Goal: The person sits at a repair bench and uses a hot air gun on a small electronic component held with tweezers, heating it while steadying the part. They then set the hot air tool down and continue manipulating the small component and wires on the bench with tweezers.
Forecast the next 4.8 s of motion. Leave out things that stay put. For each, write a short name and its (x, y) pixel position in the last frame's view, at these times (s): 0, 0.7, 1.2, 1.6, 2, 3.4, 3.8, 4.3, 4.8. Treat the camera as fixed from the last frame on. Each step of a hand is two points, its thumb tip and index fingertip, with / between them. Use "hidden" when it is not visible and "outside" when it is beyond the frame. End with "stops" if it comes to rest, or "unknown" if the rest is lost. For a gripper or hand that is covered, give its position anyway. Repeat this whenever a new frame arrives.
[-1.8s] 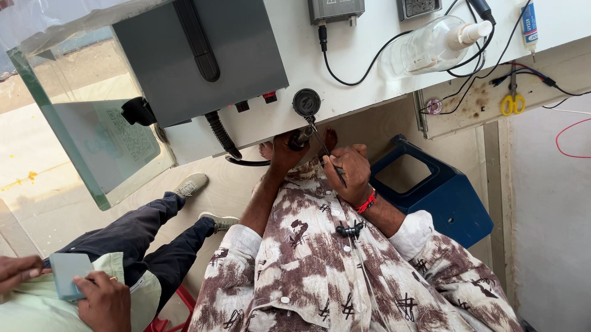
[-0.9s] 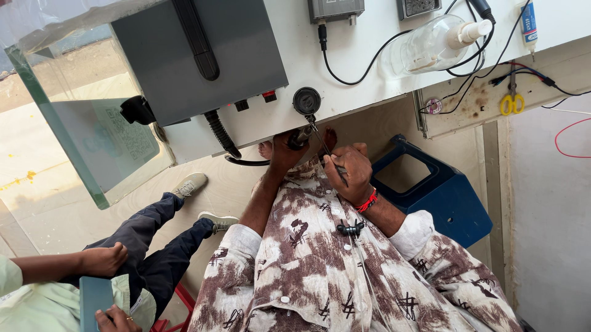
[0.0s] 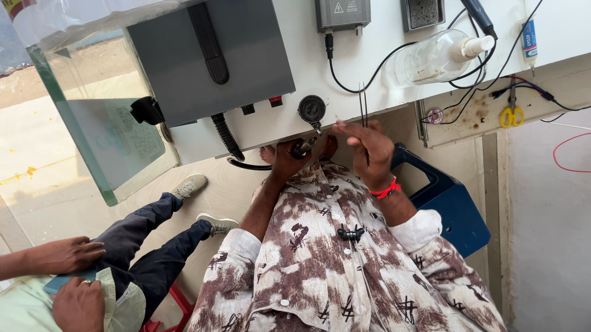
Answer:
black tweezers: (365, 124) (340, 84) (340, 81) (344, 78) (351, 77) (346, 77) (345, 73) (345, 76) (346, 85)
round black board holder: (311, 108) (315, 102) (313, 100) (314, 98) (317, 97) (315, 97) (316, 97) (318, 100) (318, 108)
left hand: (317, 147)/(313, 138) (328, 137)/(315, 143) (322, 131)/(314, 137) (324, 131)/(313, 139) (323, 130)/(314, 138) (329, 126)/(322, 130) (328, 125)/(321, 125) (327, 132)/(320, 135) (327, 144)/(314, 147)
right hand: (344, 133)/(340, 125) (313, 120)/(323, 98) (312, 118)/(318, 90) (313, 116)/(329, 101) (317, 117)/(325, 86) (315, 113)/(335, 99) (319, 111)/(339, 97) (322, 115)/(338, 99) (322, 123)/(336, 107)

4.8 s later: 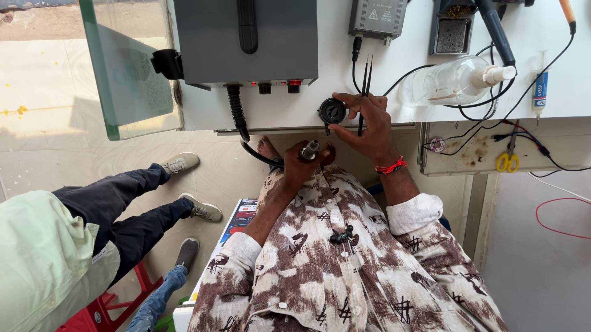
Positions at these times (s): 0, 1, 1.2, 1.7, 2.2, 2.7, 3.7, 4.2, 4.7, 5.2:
black tweezers: (364, 95) (369, 142) (387, 169) (369, 202) (364, 184) (354, 181) (347, 178) (345, 177) (340, 175) (339, 174)
round black board holder: (332, 111) (360, 105) stops
small circuit board: (327, 129) (353, 126) stops
left hand: (330, 148)/(317, 149) (325, 148)/(317, 144) (324, 146)/(314, 144) (325, 151)/(315, 145) (325, 157)/(317, 150) (324, 158)/(321, 148) (330, 161)/(325, 150) stops
right hand: (332, 127)/(349, 114) (354, 147)/(348, 135) (395, 208)/(377, 167) (392, 205)/(360, 195) (361, 184)/(365, 181) (349, 179)/(352, 175) (343, 174)/(353, 173) (339, 173)/(350, 173) (335, 172)/(346, 173) (334, 171)/(345, 173)

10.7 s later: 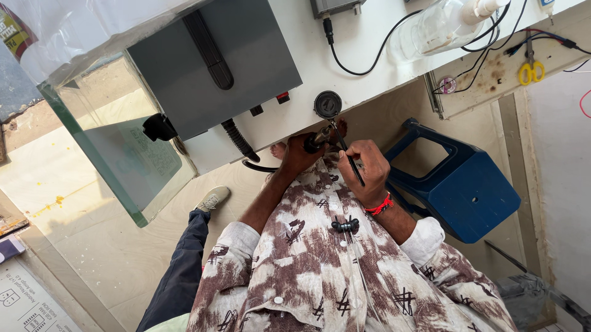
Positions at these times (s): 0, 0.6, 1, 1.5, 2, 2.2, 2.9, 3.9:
hot air gun handpiece: (316, 142) (316, 141) (316, 141) (317, 141) (317, 141) (317, 141) (309, 160) (196, 140)
black tweezers: (348, 156) (349, 155) (350, 155) (350, 155) (350, 155) (350, 155) (364, 161) (316, 76)
right hand: (342, 152)/(349, 152) (344, 152)/(351, 153) (344, 152)/(351, 153) (345, 151)/(352, 153) (344, 151)/(351, 153) (344, 152)/(351, 153) (359, 163)/(367, 159) (285, 87)/(282, 65)

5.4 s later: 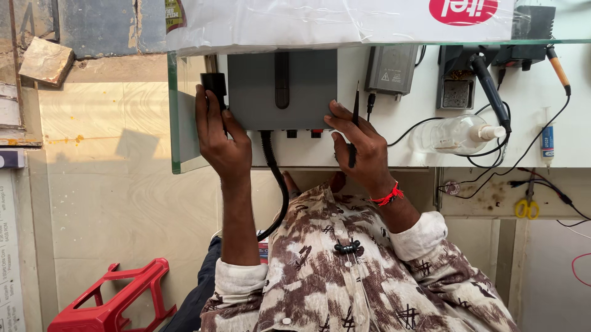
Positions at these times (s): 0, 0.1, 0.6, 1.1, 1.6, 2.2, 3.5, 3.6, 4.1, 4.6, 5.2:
hot air gun handpiece: (214, 94) (214, 94) (218, 104) (222, 111) stops
black tweezers: (355, 124) (355, 124) (348, 126) (395, 178) (374, 189) (371, 184) (516, 253) (525, 242) (537, 224) hidden hidden
small circuit board: (352, 172) (352, 172) (352, 172) (352, 172) (352, 172) (347, 173) (500, 224) (507, 214) (497, 188) stops
blue plastic stool: (460, 291) (460, 291) (460, 291) (460, 291) (460, 291) (460, 291) (460, 291) (460, 291) (460, 291) (486, 305) (493, 270)
left hand: (222, 110)/(210, 88) (237, 116)/(212, 96) (237, 132)/(209, 110) (273, 177)/(259, 156) (318, 183)/(321, 176) (312, 191)/(315, 185) (361, 251)/(368, 243) (357, 252)/(368, 240) (403, 240)/(401, 222) (371, 238)/(367, 230) (383, 214)/(379, 213)
right hand: (337, 133)/(328, 118) (340, 131)/(330, 118) (337, 137)/(326, 124) (404, 189)/(379, 161) (377, 186)/(372, 185) (370, 177)/(371, 179) (524, 235)/(532, 248) (531, 221)/(542, 233) (534, 208)/(539, 215) (520, 286)/(507, 287) (497, 252)/(486, 258)

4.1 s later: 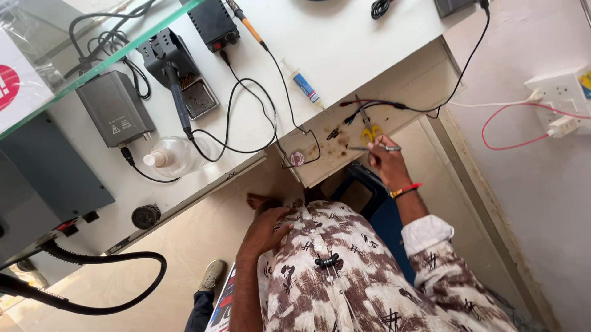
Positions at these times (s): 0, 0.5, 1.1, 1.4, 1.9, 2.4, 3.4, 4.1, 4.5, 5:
black tweezers: (375, 148) hidden hidden hidden hidden hidden (425, 154) (356, 134) (361, 145) (359, 139)
blue plastic stool: (380, 210) (408, 226) (391, 196) (395, 185) hidden hidden hidden hidden hidden hidden
left hand: (292, 225)/(288, 207) (277, 233)/(274, 228) (269, 210)/(269, 210) (287, 228)/(286, 230) (244, 208)/(244, 210) (272, 202)/(273, 203) (303, 187)/(304, 184) (336, 163)/(334, 161) (329, 161)/(328, 161) (327, 158)/(326, 157)
right hand: (364, 137)/(373, 139) (425, 193)/(418, 200) (384, 180)/(381, 189) (383, 171)/(381, 176) (378, 157)/(376, 159) (386, 170)/(382, 168) (421, 163)/(410, 163) (377, 149)/(351, 139) (361, 149)/(350, 149) (352, 140)/(349, 136)

